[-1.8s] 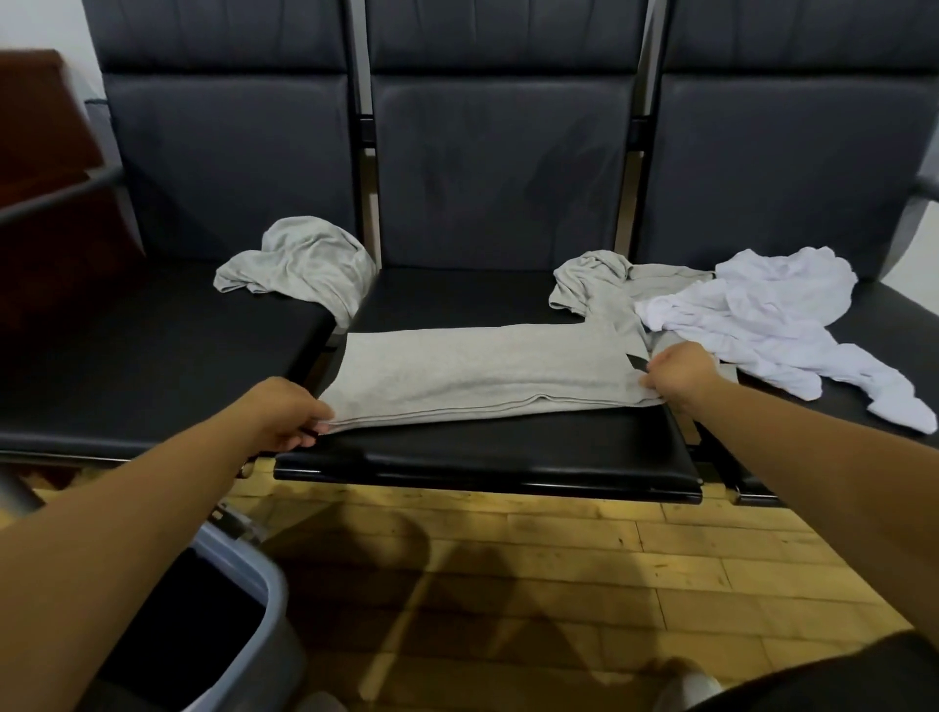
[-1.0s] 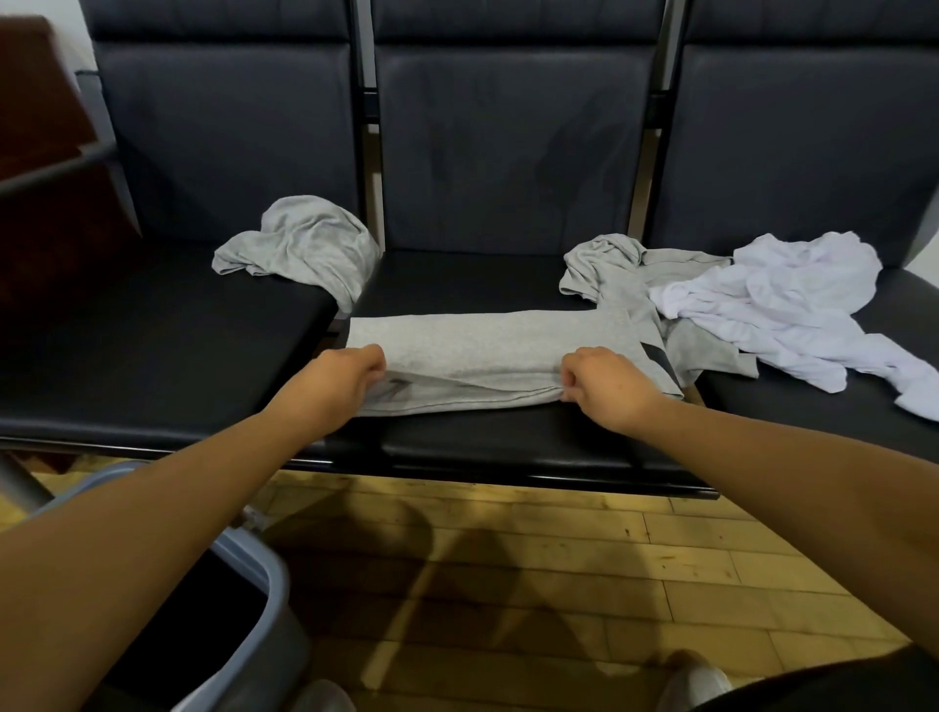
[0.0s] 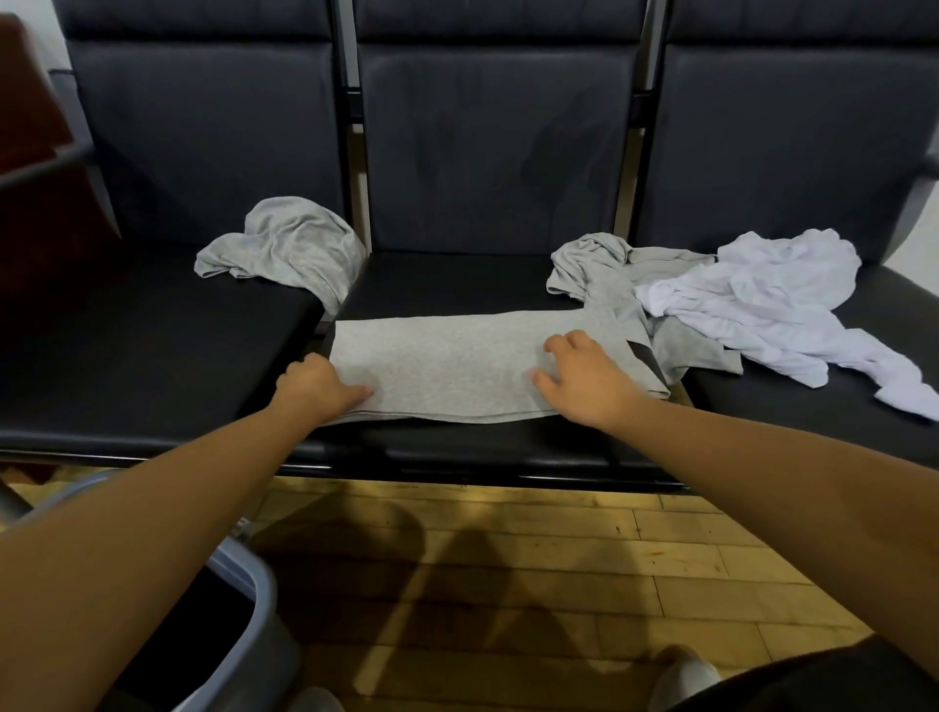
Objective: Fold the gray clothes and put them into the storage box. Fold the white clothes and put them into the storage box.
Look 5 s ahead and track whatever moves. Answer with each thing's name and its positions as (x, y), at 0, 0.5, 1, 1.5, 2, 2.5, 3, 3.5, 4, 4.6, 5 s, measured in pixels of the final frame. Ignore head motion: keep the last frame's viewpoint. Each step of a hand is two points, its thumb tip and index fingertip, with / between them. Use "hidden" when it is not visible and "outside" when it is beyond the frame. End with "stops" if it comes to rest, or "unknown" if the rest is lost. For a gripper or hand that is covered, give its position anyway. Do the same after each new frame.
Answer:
folded gray garment: (478, 364) (429, 373) (444, 400) (446, 388) (411, 388) outside outside outside outside hidden hidden
left hand: (373, 384)/(314, 379) (318, 343)/(333, 334) (485, 318)/(478, 341) (379, 370)/(367, 371) (379, 345)/(384, 354) (4, 413)/(47, 402) outside outside outside (403, 312)/(406, 323) (514, 368)/(496, 348)
right hand: (535, 368)/(547, 351) (458, 398)/(467, 366) (521, 324)/(483, 362) (521, 369)/(528, 370) (462, 347)/(467, 358) (163, 324)/(158, 338) outside outside outside (517, 289)/(527, 296) (707, 315)/(729, 291)

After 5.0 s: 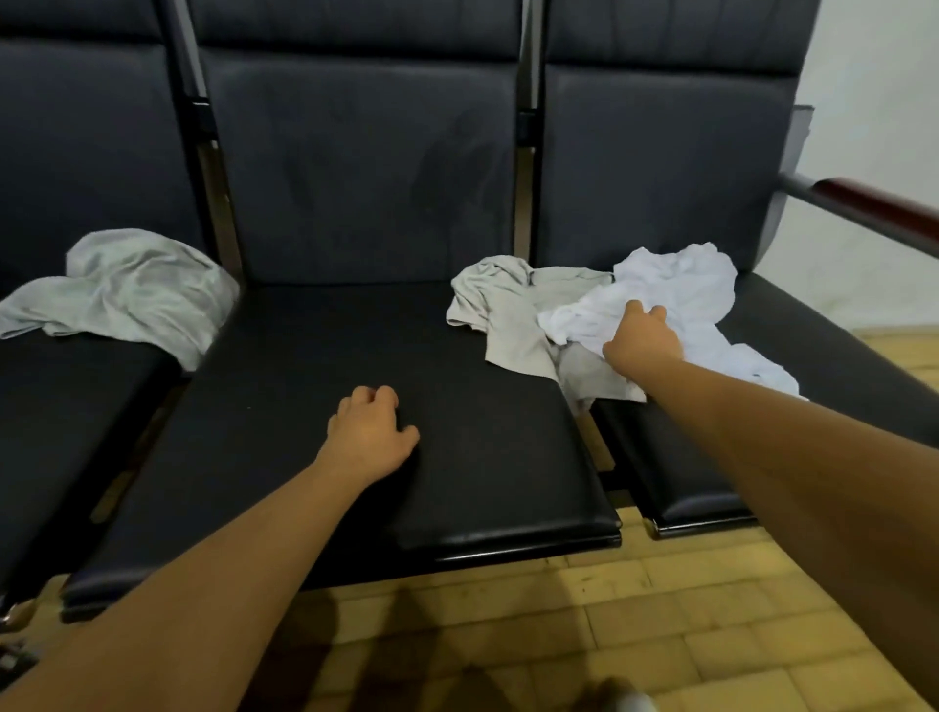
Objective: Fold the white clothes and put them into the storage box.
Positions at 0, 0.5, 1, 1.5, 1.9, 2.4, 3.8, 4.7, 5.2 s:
white tank top: (668, 338) (649, 323) (469, 358) (379, 427) (336, 496) (341, 480) (352, 577) (366, 477) (326, 6)
left hand: (416, 424)/(396, 401) (473, 384)/(470, 390) (396, 265)/(407, 260) (231, 423)/(243, 382) (279, 372)/(258, 380) (336, 379)/(320, 363) (369, 496)/(384, 445) (213, 384)/(232, 381) outside
right hand: (613, 344)/(631, 318) (632, 267)/(637, 272) (480, 225)/(491, 271) (459, 268)/(461, 293) (367, 424)/(390, 361) (367, 329)/(376, 368) (373, 489)/(380, 469) (494, 387)/(501, 395) outside

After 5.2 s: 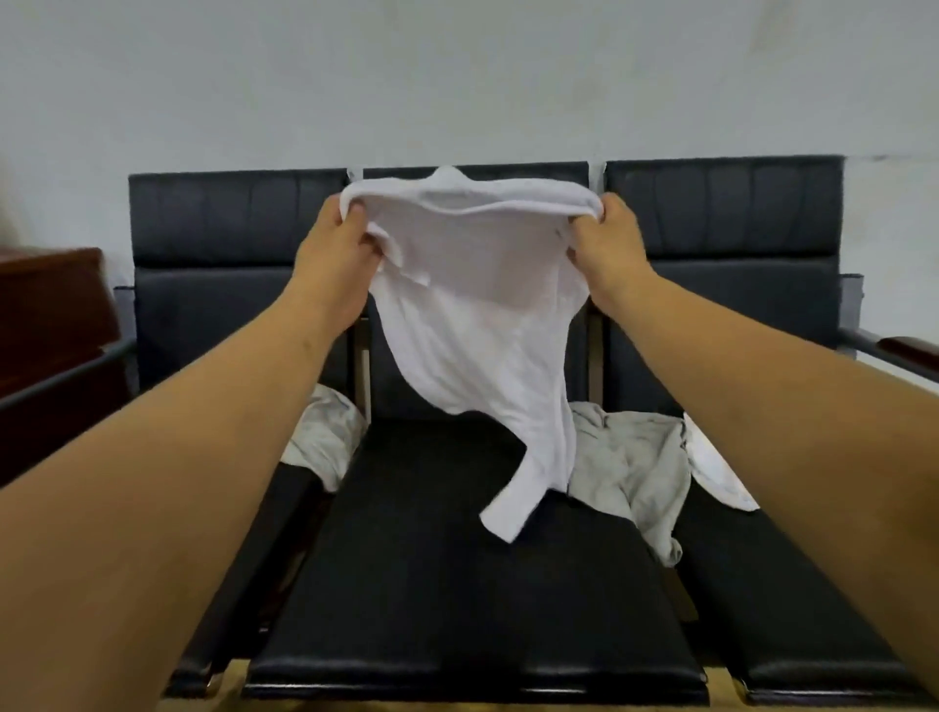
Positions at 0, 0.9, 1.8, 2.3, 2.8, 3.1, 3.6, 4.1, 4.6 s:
white tank top: (477, 301) (476, 566) (483, 597) (483, 607) (484, 611) (488, 643) (478, 591) (462, 533) (461, 549)
left hand: (368, 221)/(369, 203) (422, 592)/(409, 535) (394, 579)/(381, 537) (382, 577)/(342, 571) (338, 554)/(348, 553) (347, 574)/(347, 572) (286, 446)/(289, 438) (244, 351)/(259, 347) (262, 370)/(257, 376)
right hand: (574, 221)/(569, 214) (532, 564)/(555, 516) (565, 554)/(585, 544) (568, 566)/(589, 569) (581, 553)/(574, 550) (598, 612)/(602, 603) (599, 469)/(594, 462) (618, 384)/(615, 371) (634, 407)/(622, 403)

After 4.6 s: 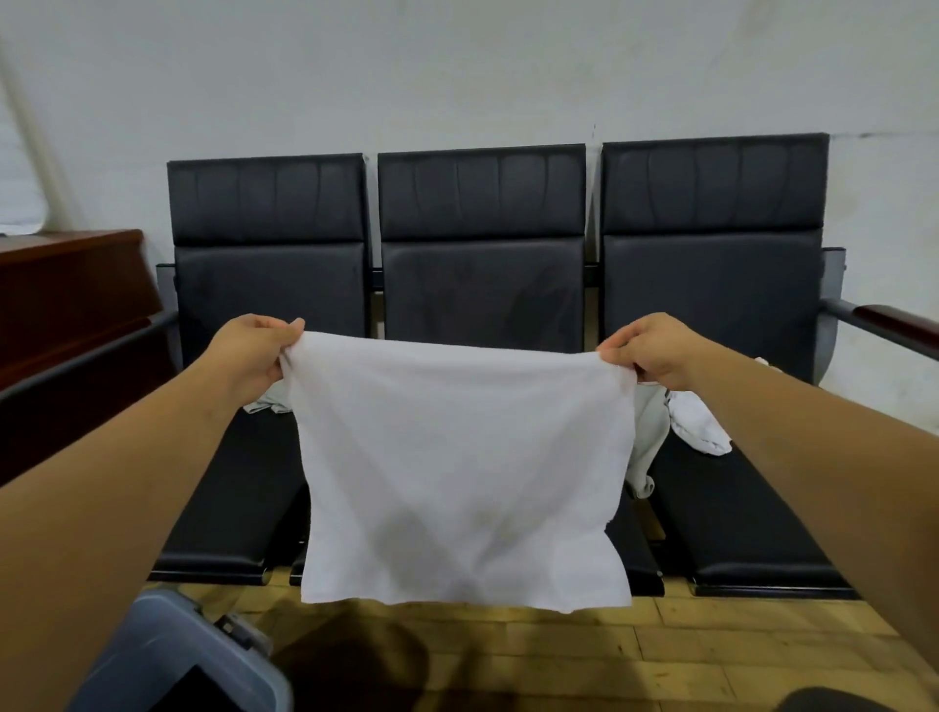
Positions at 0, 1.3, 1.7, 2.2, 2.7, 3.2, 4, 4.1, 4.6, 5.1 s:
white tank top: (464, 467) (458, 394) (456, 477) (457, 493) (461, 490) (463, 496) (461, 507) (459, 510) (462, 518) (465, 533)
left hand: (305, 325)/(300, 330) (334, 389)/(338, 386) (327, 529)/(324, 530) (294, 561)/(297, 560) (397, 529)/(372, 493) (400, 532)/(369, 492) (404, 498)/(378, 475) (408, 476)/(391, 456) (407, 449)/(394, 440) (406, 429)/(397, 418)
right hand: (607, 356)/(598, 354) (579, 379)/(579, 378) (589, 516)/(592, 508) (597, 539)/(614, 521) (561, 497)/(582, 493) (573, 518)/(596, 518) (538, 474)/(557, 471) (528, 460)/(539, 446) (530, 435)/(540, 452) (525, 426)/(528, 413)

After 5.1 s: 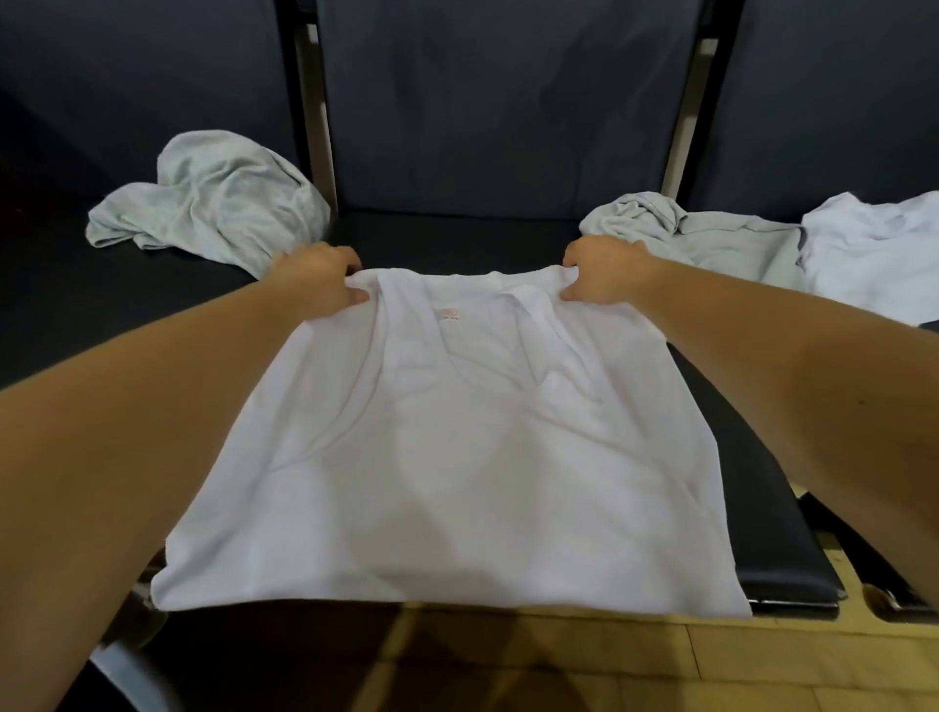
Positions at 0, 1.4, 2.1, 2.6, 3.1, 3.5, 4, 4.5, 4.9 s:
white tank top: (462, 448) (455, 459) (465, 464) (461, 449) (473, 459) (453, 446) (465, 450) (424, 480) (460, 534)
left hand: (367, 288)/(352, 267) (236, 486)/(226, 477) (370, 496)/(378, 447) (416, 506)/(450, 456) (376, 482)/(407, 454) (294, 406)/(206, 390) (287, 428)/(250, 430) (252, 371)/(282, 368) (518, 331)/(507, 346)
right hand: (565, 291)/(570, 269) (701, 462)/(687, 444) (672, 487)/(717, 474) (749, 485)/(728, 459) (611, 501)/(599, 443) (537, 434)/(551, 389) (542, 446)/(547, 388) (480, 473)/(483, 409) (583, 347)/(512, 393)

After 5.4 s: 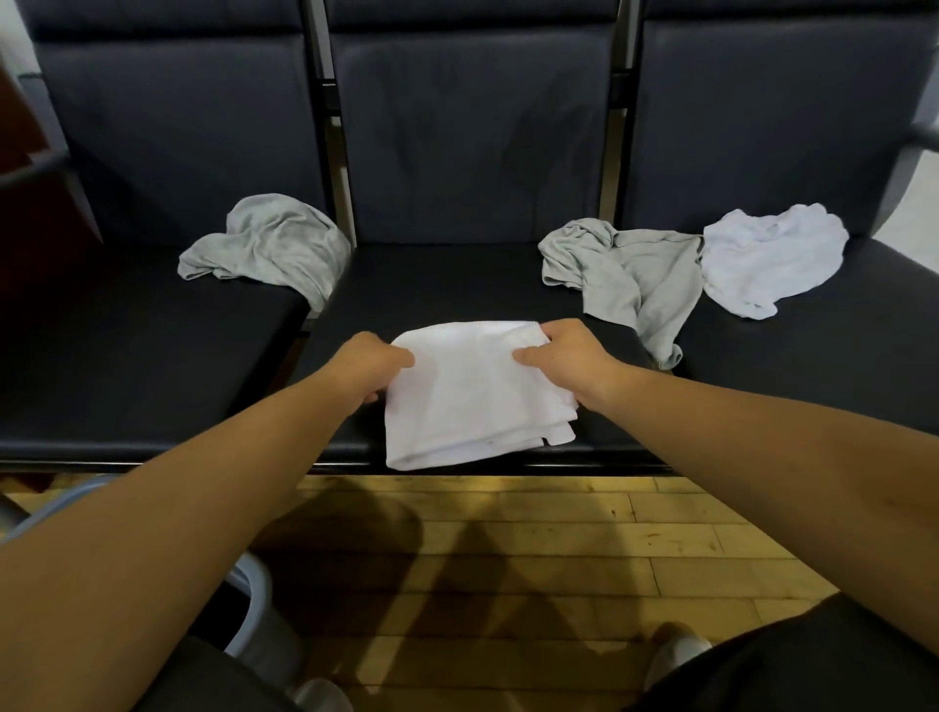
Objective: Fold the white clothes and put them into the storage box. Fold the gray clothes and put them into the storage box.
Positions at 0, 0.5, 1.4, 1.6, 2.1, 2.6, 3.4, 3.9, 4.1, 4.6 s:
white tank top: (472, 392) (467, 379) (76, 388) outside outside outside hidden hidden hidden hidden
crumpled gray garment: (276, 245) (276, 245) (276, 245) (276, 245) (276, 245) (276, 245) (265, 240) (245, 276) (216, 309) (279, 225)
left hand: (412, 356)/(398, 361) (445, 331)/(441, 339) (17, 386)/(67, 360) outside outside outside (167, 333)/(165, 330) (167, 301)/(173, 319) (159, 298)/(173, 304) (152, 118)/(142, 113)
right hand: (518, 359)/(520, 361) (505, 352)/(515, 367) (193, 307)/(186, 314) (34, 396)/(53, 401) outside/(30, 688) outside (259, 274)/(281, 242) (222, 298)/(231, 301) (185, 282)/(195, 291) (268, 108)/(250, 117)

